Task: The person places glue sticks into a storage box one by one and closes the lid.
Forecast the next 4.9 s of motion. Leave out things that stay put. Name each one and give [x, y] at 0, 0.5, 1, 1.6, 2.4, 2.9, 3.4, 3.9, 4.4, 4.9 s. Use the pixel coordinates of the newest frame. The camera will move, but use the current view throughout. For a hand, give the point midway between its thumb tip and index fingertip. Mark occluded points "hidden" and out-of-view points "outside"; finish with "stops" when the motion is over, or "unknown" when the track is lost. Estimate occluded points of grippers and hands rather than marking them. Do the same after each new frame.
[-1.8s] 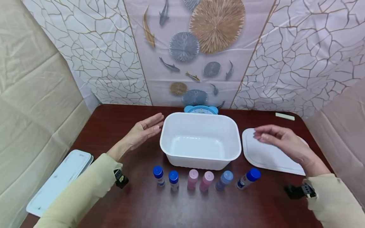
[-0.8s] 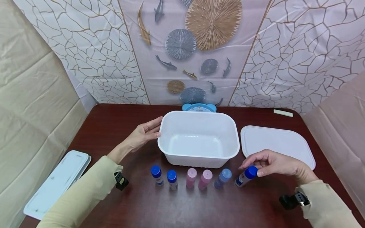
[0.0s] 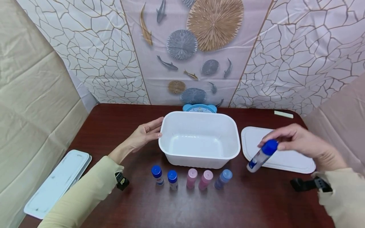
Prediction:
white glue stick with blue cap: [262, 156] [212, 120] [184, 129] [180, 133] stops
translucent light blue glue stick: [224, 179] [224, 179] [224, 179] [224, 179] [224, 179] [224, 179] [223, 180] [228, 180] [210, 127] [182, 140]
right hand: [270, 144] [218, 108] [187, 118] [182, 126] [193, 116] [230, 166] [229, 175] [231, 173] [216, 118] [183, 133]

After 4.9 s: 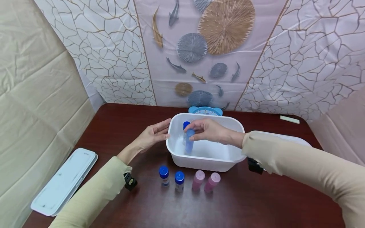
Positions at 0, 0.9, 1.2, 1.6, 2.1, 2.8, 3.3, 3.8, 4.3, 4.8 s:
translucent light blue glue stick: [190, 141] [183, 145] stops
translucent pink glue stick: [213, 182] [213, 182] [213, 182] [213, 182] [214, 183] [233, 148] [211, 126] [204, 134] stops
right hand: [191, 135] [186, 138] [207, 142] [220, 173] [218, 178] [241, 136] [217, 117] [207, 127] [209, 123] [207, 161]

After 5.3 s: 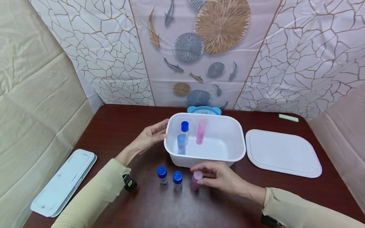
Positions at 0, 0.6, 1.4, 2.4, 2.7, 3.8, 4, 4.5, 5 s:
translucent pink glue stick: [196, 181] [207, 159] [199, 146] stops
white glue stick with blue cap: [178, 181] [178, 181] [178, 181] [178, 181] [178, 181] [195, 175] [216, 150] [221, 127] [216, 133]
right hand: [198, 175] [216, 144] [200, 140] [188, 159] [180, 172] [200, 162] [226, 136] [228, 117] [220, 123]

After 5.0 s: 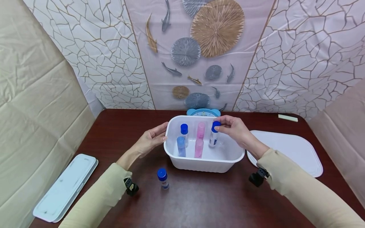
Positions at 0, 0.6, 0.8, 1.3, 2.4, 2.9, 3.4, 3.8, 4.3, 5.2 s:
white glue stick with blue cap: [163, 178] [163, 178] [163, 178] [163, 178] [163, 178] [165, 181] [204, 148] [219, 138] [215, 147] [215, 149]
right hand: [218, 125] [218, 127] [218, 127] [222, 119] [162, 172] [165, 173] [212, 135] [226, 127] [218, 139] [217, 145]

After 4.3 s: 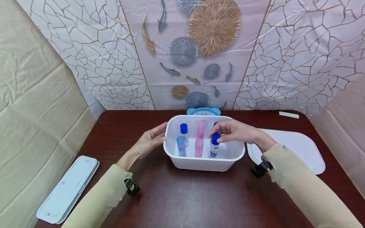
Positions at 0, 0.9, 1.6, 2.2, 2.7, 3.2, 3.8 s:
right hand: [217, 138] [217, 145] [217, 143] [222, 133] [258, 116] [325, 137] unknown

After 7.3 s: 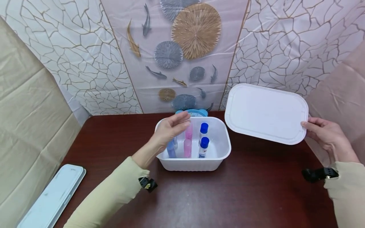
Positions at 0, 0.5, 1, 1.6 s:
white storage box lid: hidden [249, 115] [246, 107] [222, 105]
left hand: [191, 118] [207, 115] [201, 111] [178, 104]

